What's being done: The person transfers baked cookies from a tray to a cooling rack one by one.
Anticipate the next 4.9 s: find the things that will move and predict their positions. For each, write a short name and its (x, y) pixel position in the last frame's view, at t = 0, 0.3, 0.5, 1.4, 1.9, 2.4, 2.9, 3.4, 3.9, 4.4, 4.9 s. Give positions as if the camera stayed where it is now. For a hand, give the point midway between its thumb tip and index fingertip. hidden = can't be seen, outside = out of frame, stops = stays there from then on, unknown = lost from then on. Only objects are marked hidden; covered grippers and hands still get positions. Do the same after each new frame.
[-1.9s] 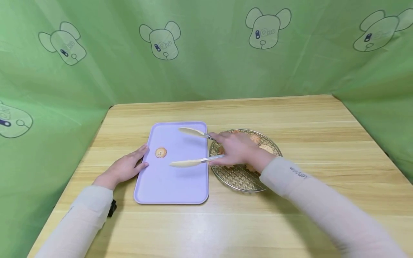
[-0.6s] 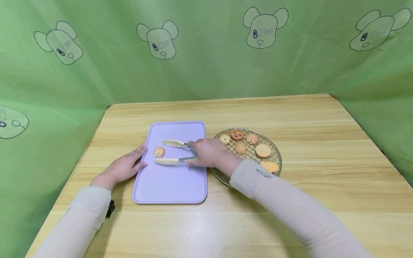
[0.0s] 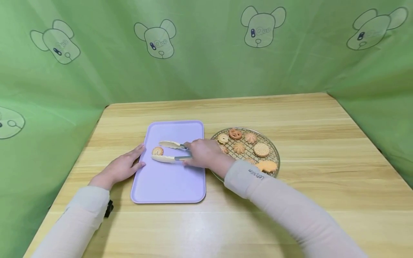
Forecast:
metal tongs with cream tips: (182, 153) (181, 153) (181, 152) (183, 151) (194, 146) (211, 144) (227, 144) (240, 145) (253, 147) (264, 151) (271, 155)
round flower cookie with dark center: (157, 151) (157, 151) (158, 151) (157, 149) (164, 144) (177, 144) (191, 146) (202, 147) (215, 150) (225, 155) (232, 161)
right hand: (194, 153) (193, 154) (193, 154) (195, 151) (206, 146) (222, 144) (238, 145) (249, 146) (264, 148) (274, 152) (281, 155)

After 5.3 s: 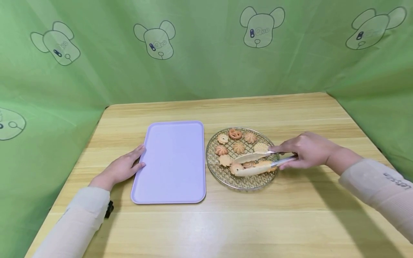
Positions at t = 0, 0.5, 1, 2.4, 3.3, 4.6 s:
metal tongs with cream tips: (274, 158) (275, 162) (274, 159) (270, 146) (289, 141) (304, 149)
right hand: (284, 158) (285, 162) (283, 160) (277, 145) (297, 137) (310, 149)

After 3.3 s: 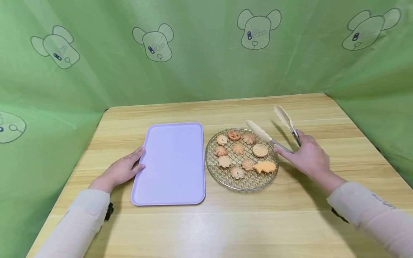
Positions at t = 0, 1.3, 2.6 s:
metal tongs with cream tips: (287, 141) (302, 149) (303, 152)
right hand: (296, 137) (309, 149) (309, 133)

